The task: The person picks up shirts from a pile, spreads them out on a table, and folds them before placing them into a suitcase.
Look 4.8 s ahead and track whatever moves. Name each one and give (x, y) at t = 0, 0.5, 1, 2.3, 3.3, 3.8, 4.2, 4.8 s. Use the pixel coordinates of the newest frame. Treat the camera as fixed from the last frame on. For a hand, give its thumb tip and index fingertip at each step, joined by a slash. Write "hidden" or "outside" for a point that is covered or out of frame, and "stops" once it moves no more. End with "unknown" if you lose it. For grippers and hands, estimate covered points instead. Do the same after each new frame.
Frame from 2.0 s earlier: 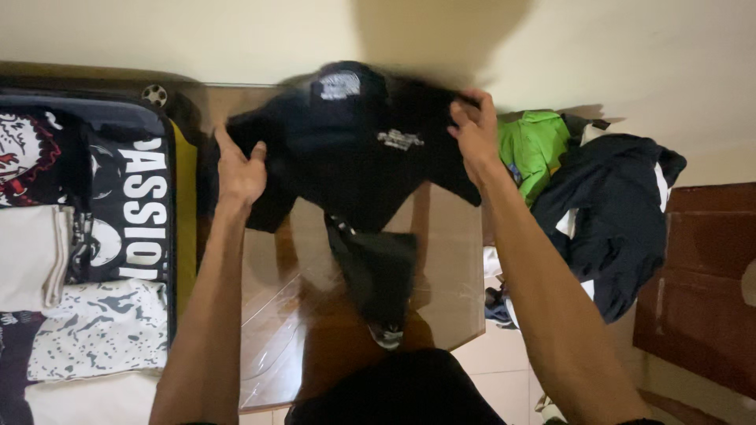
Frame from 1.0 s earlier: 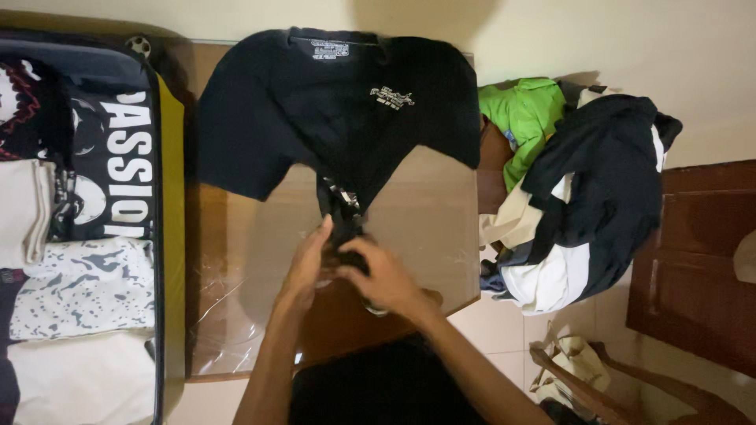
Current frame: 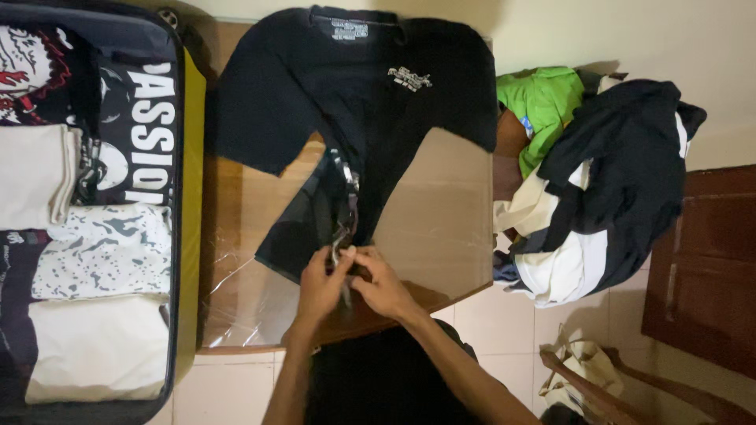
black T-shirt with motorcycle print: (360, 159) (364, 162) (364, 167) (371, 161) (383, 150) (387, 147) (383, 155) (391, 143)
left hand: (350, 253)/(342, 253) (321, 255)/(336, 248) (277, 254)/(291, 246) (342, 231)/(306, 202) (266, 115)/(240, 90) (321, 86)/(291, 63) (319, 95)/(286, 55) (370, 68)/(336, 26)
right hand: (355, 279)/(347, 253) (373, 239)/(387, 231) (438, 231)/(447, 232) (441, 187)/(471, 162) (468, 109)/(494, 97) (440, 96)/(463, 59) (441, 118)/(471, 82) (419, 73)/(444, 26)

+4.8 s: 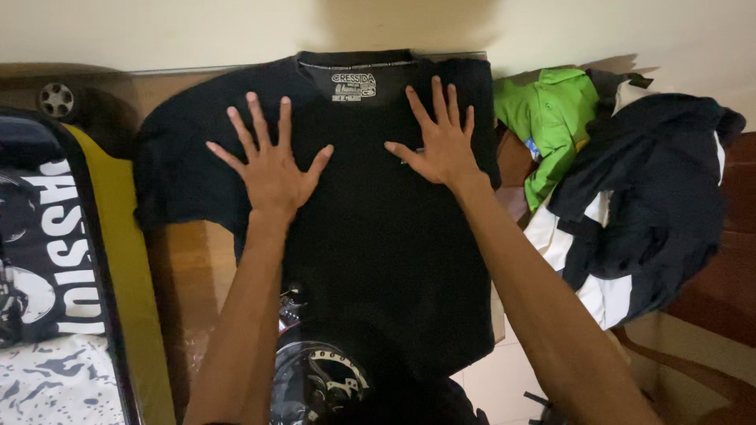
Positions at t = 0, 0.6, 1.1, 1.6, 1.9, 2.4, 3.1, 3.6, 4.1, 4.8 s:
black T-shirt with motorcycle print: (364, 230) (357, 253) (354, 253) (358, 256) (349, 258) (340, 261) (343, 257) (333, 238) (327, 241) (329, 228)
left hand: (329, 150)/(283, 103) (305, 264)/(274, 229) (326, 333)/(296, 301) (325, 310)/(290, 278) (316, 322)/(271, 289) (274, 334)/(229, 312) (240, 314)/(235, 319) (221, 314)/(224, 314) (229, 251)/(200, 233) (188, 202)/(137, 211)
right hand: (388, 146)/(412, 88) (419, 260)/(451, 222) (426, 291)/(456, 253) (413, 293)/(443, 253) (410, 294)/(439, 253) (390, 288)/(421, 245) (254, 210)/(248, 163) (226, 176)/(215, 117) (233, 154)/(229, 104) (242, 146)/(241, 91)

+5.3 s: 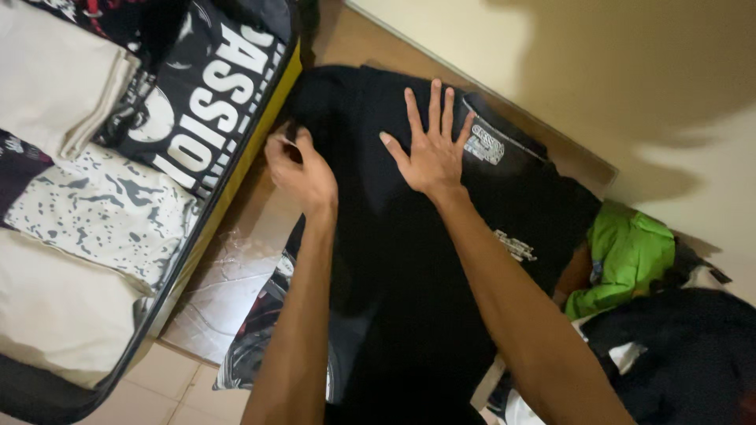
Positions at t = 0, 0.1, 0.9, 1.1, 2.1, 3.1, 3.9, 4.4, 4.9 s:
black T-shirt with motorcycle print: (419, 248) (420, 245) (437, 269) (437, 276) (460, 297) (480, 295) (481, 276) stops
left hand: (298, 127)/(291, 137) (307, 134)/(302, 121) (419, 275)/(410, 230) (392, 288)/(376, 244) (368, 307)/(361, 294) (423, 310)/(403, 277) (429, 309)/(424, 295) (443, 311)/(437, 280) (445, 312)/(439, 281)
right hand: (385, 138)/(411, 91) (384, 138)/(412, 91) (440, 188)/(450, 165) (468, 183)/(468, 168) (541, 207)/(535, 196) (505, 177)/(530, 157) (460, 104)/(463, 108) (467, 108)/(470, 107) (476, 116)/(486, 110)

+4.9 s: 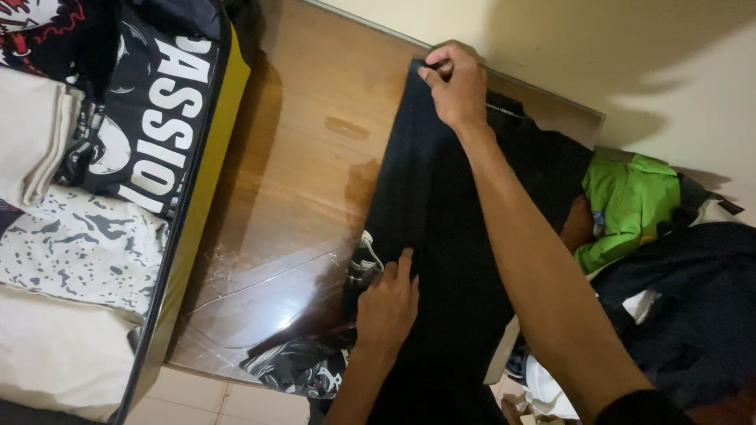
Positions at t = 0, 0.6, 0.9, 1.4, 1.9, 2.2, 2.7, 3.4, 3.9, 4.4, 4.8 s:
black T-shirt with motorcycle print: (455, 240) (453, 238) (452, 238) (456, 242) (455, 249) (455, 248) (457, 251) (453, 242) (451, 270) (458, 303) (452, 315)
left hand: (417, 280)/(406, 249) (418, 286)/(405, 247) (425, 275)/(410, 239) (416, 207)/(411, 173) (423, 141)/(426, 102) (433, 145)/(428, 102) (450, 132)/(440, 82) (351, 272)/(338, 245) (308, 366)/(298, 339) outside/(357, 406) outside
right hand: (424, 72)/(432, 64) (422, 68)/(434, 65) (439, 83)/(452, 85) (531, 178)/(549, 179) (555, 177)/(562, 181) (558, 177)/(568, 180) (549, 179)/(562, 183) (483, 248)/(492, 245) (396, 306)/(390, 307) (410, 345)/(364, 334) (381, 367)/(368, 374)

